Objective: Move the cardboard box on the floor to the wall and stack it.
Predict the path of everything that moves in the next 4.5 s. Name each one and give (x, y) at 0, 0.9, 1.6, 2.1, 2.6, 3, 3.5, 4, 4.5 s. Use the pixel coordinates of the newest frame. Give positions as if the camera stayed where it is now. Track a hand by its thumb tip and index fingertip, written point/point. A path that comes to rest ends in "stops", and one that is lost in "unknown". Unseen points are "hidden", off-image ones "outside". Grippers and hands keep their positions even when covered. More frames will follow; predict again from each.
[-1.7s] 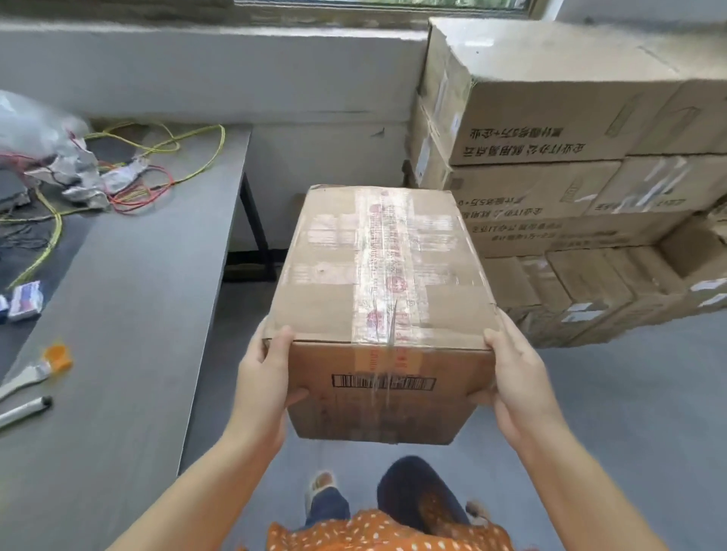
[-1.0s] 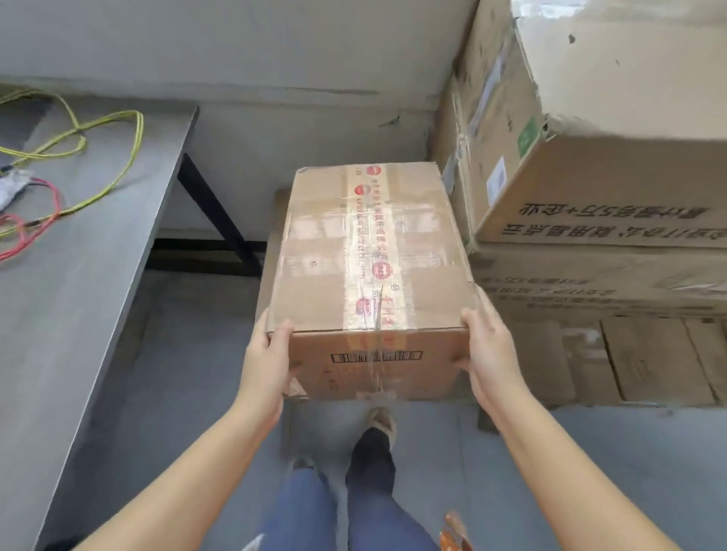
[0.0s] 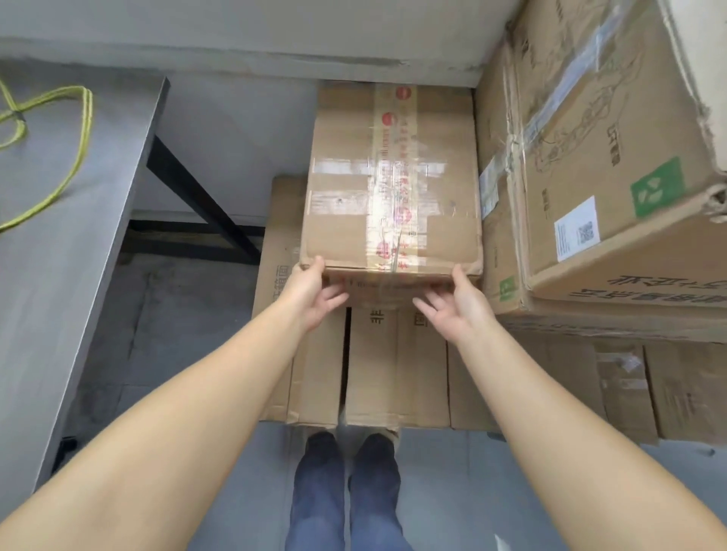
cardboard box with red-printed tape: (393, 191) (389, 213) (389, 213) (389, 213) hidden hidden hidden hidden hidden
left hand: (322, 261)/(317, 259) (238, 429)/(268, 408) outside unknown
right hand: (448, 267)/(440, 275) (504, 511)/(513, 452) outside unknown

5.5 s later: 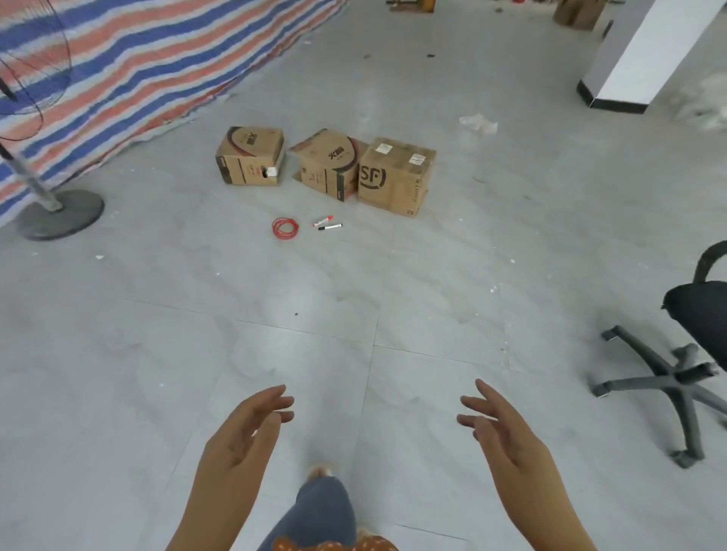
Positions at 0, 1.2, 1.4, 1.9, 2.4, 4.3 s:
SF cardboard box with white labels: (396, 176) (396, 176) (396, 176) (396, 176) (396, 176) (398, 95)
left hand: (275, 419)/(293, 397) (425, 86)/(423, 89) (438, 77)/(441, 64) (442, 59)/(445, 52) (426, 60)/(425, 56) (433, 71)/(427, 74)
right hand: (476, 426)/(469, 386) (496, 101)/(494, 106) (505, 101)/(504, 90) (505, 70)/(504, 60) (477, 52)/(472, 53) (430, 57)/(424, 63)

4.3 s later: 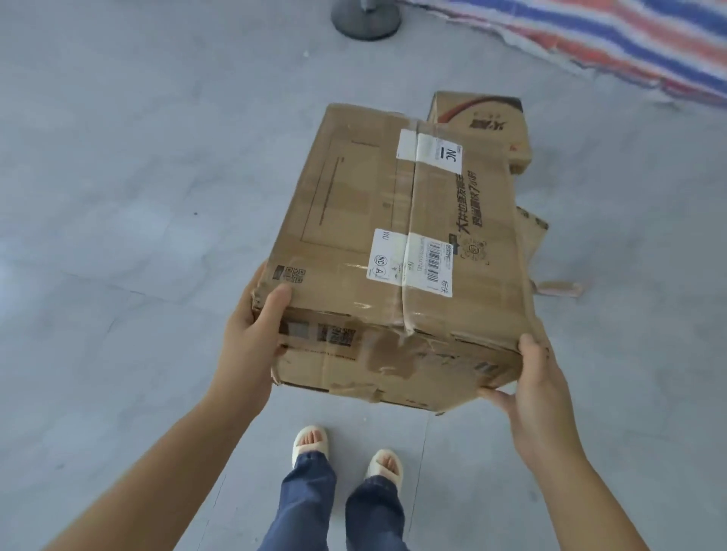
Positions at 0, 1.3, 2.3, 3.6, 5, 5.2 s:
SF cardboard box with white labels: (400, 256) outside outside outside outside outside
left hand: (283, 286)/(288, 269) outside outside outside outside outside
right hand: (521, 335)/(509, 318) outside outside outside outside outside

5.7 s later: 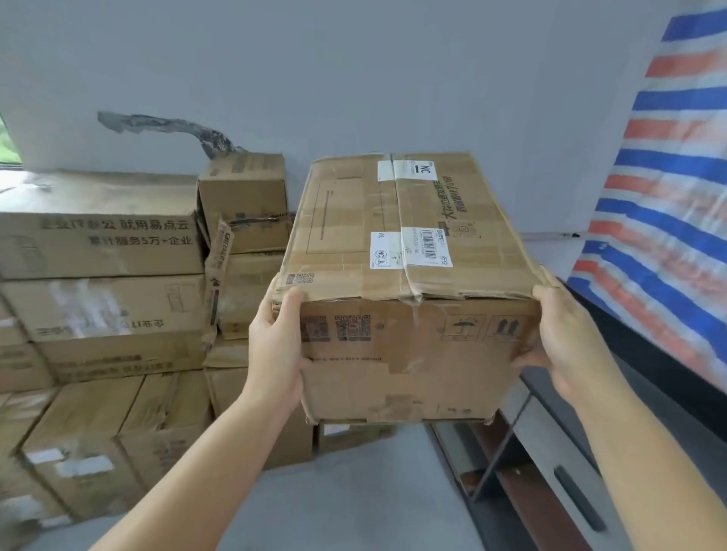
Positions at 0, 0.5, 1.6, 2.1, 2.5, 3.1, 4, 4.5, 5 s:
SF cardboard box with white labels: (407, 286) (397, 249) (351, 210) (347, 220) (347, 220) (347, 220) hidden hidden hidden
left hand: (301, 292)/(310, 274) (355, 210)/(340, 203) (323, 167)/(318, 171) (360, 224)/(352, 237) (369, 278)/(361, 293) (345, 290)/(348, 297) outside unknown
right hand: (535, 282)/(519, 253) (472, 212)/(460, 202) (408, 171)/(401, 176) (433, 238)/(421, 244) (442, 278)/(435, 287) (413, 319)/(424, 321) unknown

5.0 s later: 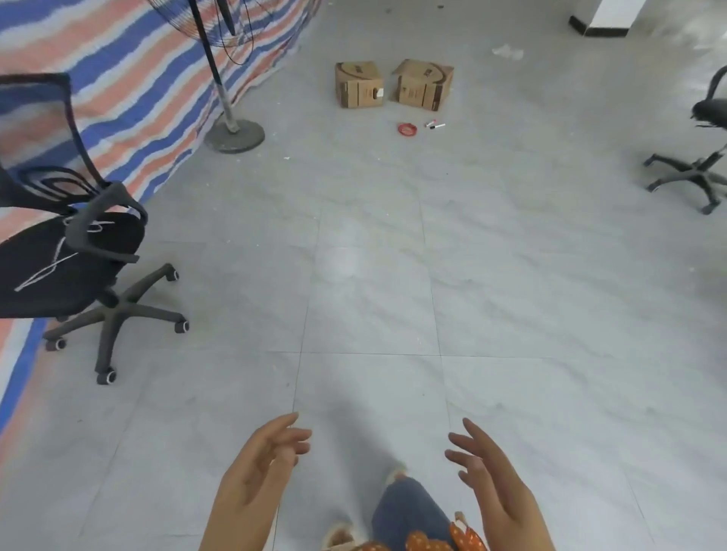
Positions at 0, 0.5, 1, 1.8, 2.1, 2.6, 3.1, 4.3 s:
left hand: (291, 454)/(311, 423) (375, 207)/(384, 189) (374, 132)/(379, 121) (376, 49)/(381, 38) (377, 36)/(384, 23) outside outside (342, 81)/(342, 86)
right hand: (465, 458)/(455, 423) (483, 213)/(475, 190) (454, 147)/(447, 123) (437, 41)/(433, 37) (432, 33)/(427, 28) outside outside (379, 79)/(380, 85)

